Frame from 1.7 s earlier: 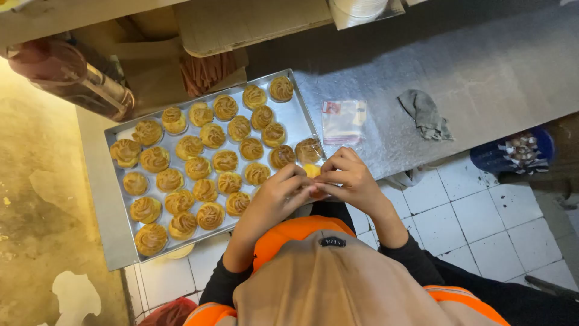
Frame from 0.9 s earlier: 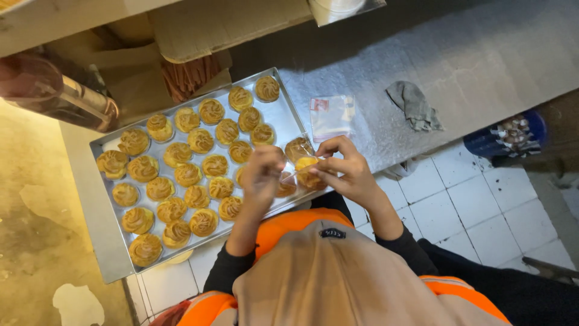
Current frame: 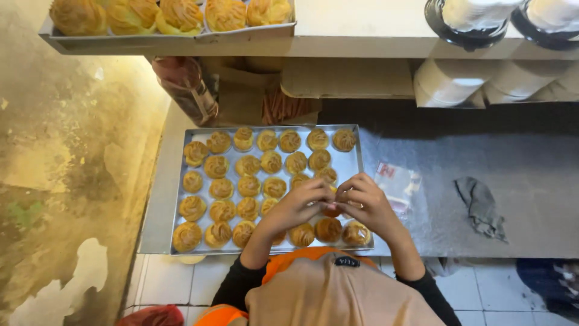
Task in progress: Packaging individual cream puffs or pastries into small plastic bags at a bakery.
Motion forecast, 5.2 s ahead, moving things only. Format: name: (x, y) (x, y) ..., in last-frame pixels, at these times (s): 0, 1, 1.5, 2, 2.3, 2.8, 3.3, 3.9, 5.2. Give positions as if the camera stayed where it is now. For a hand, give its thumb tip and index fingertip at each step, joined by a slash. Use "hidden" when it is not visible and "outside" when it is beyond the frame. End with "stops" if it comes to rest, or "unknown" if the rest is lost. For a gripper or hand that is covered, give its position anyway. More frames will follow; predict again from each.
cream puff in clear bag: (332, 203) (334, 190) (332, 189) (317, 194) (361, 177) (350, 179) stops
left hand: (331, 206)/(332, 204) (319, 179)/(312, 180) (319, 174)/(305, 174) (304, 187)/(288, 188) (299, 194)/(298, 192) (319, 192)/(319, 190) (331, 194)/(329, 190) (309, 183)/(313, 178) (343, 196)/(337, 178)
right hand: (334, 203)/(340, 204) (356, 181)/(357, 179) (354, 180)/(346, 179) (330, 198)/(330, 191) (377, 168)/(372, 171) (359, 166)/(363, 162) (332, 188)/(329, 176) (374, 143)/(372, 140) (404, 175)/(406, 176)

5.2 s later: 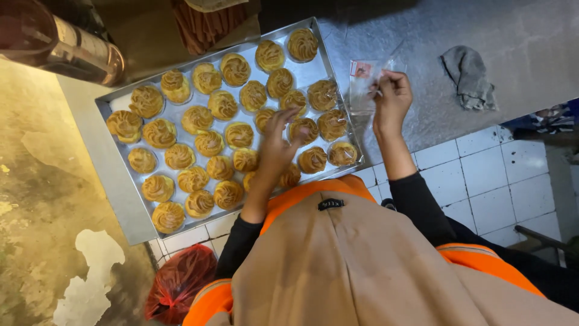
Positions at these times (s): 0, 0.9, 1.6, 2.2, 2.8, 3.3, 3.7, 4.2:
golden cream puff: (302, 44) (302, 44) (302, 44) (304, 63) (298, 112) (294, 124) (286, 116) (271, 112)
small clear plastic bag: (365, 87) (305, 132) (269, 129) (236, 132) (253, 113) (254, 115) (268, 108) (274, 108)
left hand: (310, 130)/(299, 108) (303, 133)/(306, 128) (255, 115)/(246, 100) (216, 130)/(210, 108) (235, 110)/(222, 79) (239, 119)/(205, 79) (254, 129)/(225, 81) (306, 129)/(299, 116)
right hand: (382, 74)/(385, 76) (311, 141)/(310, 133) (285, 148)/(275, 125) (307, 65)/(319, 47) (311, 127)/(303, 85) (316, 132)/(308, 99) (306, 129)/(318, 99) (290, 134)/(300, 115)

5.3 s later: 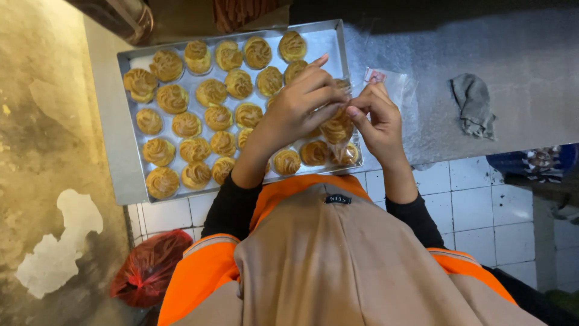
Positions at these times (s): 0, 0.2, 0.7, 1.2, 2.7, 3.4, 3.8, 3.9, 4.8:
golden cream puff: (336, 122) (353, 102) (356, 113) (362, 93) (341, 60) (338, 44) stops
small clear plastic bag: (337, 127) (355, 105) (358, 112) (361, 92) (341, 59) (339, 43) stops
left hand: (343, 106)/(343, 101) (351, 117)/(351, 110) (356, 108)/(360, 101) (292, 69)/(283, 50) (287, 101)/(287, 100) (303, 87)/(304, 81) (294, 91)/(293, 76) (291, 95)/(294, 80) (338, 98)/(340, 62)
right hand: (347, 109)/(348, 114) (352, 107)/(353, 102) (355, 107)/(359, 105) (384, 87)/(384, 86) (362, 45)/(358, 43) (313, 85)/(305, 77) (360, 42)/(358, 38) (371, 36)/(369, 33) (377, 102)/(377, 99)

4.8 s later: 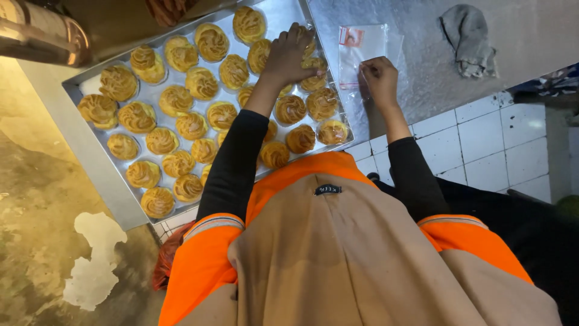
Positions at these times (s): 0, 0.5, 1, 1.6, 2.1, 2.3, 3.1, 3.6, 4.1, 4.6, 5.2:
golden cream puff: (249, 24) (249, 24) (249, 24) (249, 24) (249, 24) (249, 24) (277, 91) (276, 91) (259, 78) (278, 80) (339, 135)
small clear plastic bag: (364, 54) (357, 56) (335, 54) (280, 67) (240, 90) (207, 99) (234, 72) (251, 71) (259, 65) (283, 65) (334, 119)
left hand: (319, 73)/(313, 29) (352, 76)/(343, 45) (322, 63)/(319, 59) (321, 102)/(310, 88) (206, 98)/(189, 87) (187, 117)/(170, 98) (203, 86)/(192, 58) (240, 89)/(195, 47) (290, 76)/(263, 57) (239, 111)/(262, 60) (334, 108)/(338, 102)
right hand: (363, 69)/(363, 65) (369, 55)/(372, 56) (340, 73)/(339, 70) (308, 90)/(310, 82) (282, 106)/(278, 104) outside (293, 75)/(282, 53) (294, 91)/(294, 59) (299, 76)/(300, 65) (310, 77)/(308, 73) (340, 96)/(338, 92)

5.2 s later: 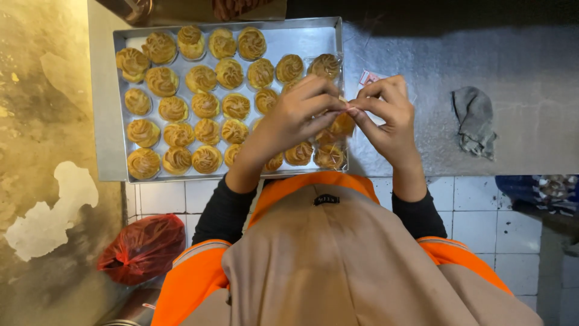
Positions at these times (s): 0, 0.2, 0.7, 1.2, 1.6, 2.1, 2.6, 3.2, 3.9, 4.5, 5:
golden cream puff: (338, 121) (345, 100) (342, 111) (330, 98) (344, 103) (318, 105) (324, 44) (318, 36) stops
small clear plastic bag: (338, 121) (346, 103) (342, 110) (329, 98) (344, 103) (317, 102) (324, 44) (319, 35) stops
left hand: (340, 113)/(344, 109) (346, 111)/(340, 115) (346, 110)/(348, 105) (199, 58)/(207, 55) (328, 91)/(326, 88) (300, 82)/(289, 90) (265, 99)/(268, 89) (304, 84)/(308, 80) (271, 98)/(275, 88) (289, 95)/(293, 88) (343, 104)/(347, 100)
right hand: (347, 108)/(346, 106) (352, 102)/(356, 98) (348, 103)/(351, 103) (357, 95)/(361, 95) (373, 86)/(372, 87) (329, 106)/(333, 97) (342, 23)/(340, 25) (311, 87)/(309, 81) (369, 49)/(384, 22) (368, 115)/(371, 114) (364, 91)/(369, 95)

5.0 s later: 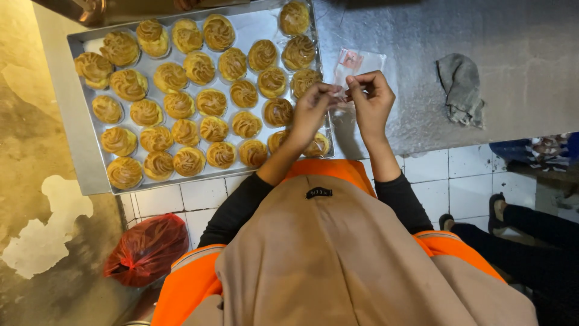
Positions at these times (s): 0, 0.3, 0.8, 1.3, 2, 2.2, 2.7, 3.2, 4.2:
golden cream puff: (262, 55) (262, 55) (262, 55) (262, 55) (262, 55) (275, 55) (265, 96) (263, 84) (274, 129)
small clear plastic bag: (355, 80) (328, 86) (315, 90) (309, 83) (196, 108) (190, 101) (240, 77) (257, 74) (304, 115)
left hand: (329, 93)/(333, 88) (302, 85)/(304, 81) (310, 89)/(313, 79) (323, 104)/(323, 99) (179, 117)/(167, 102) (167, 119)/(160, 100) (218, 86)/(217, 83) (254, 77)/(221, 60) (259, 108)/(251, 76)
right hand: (350, 79)/(355, 82) (347, 82)/(352, 87) (313, 100)/(314, 89) (313, 116)/(314, 101) (277, 58)/(268, 49) (280, 56)/(282, 34) (291, 94)/(285, 69) (294, 90)/(299, 70) (302, 105)/(301, 113)

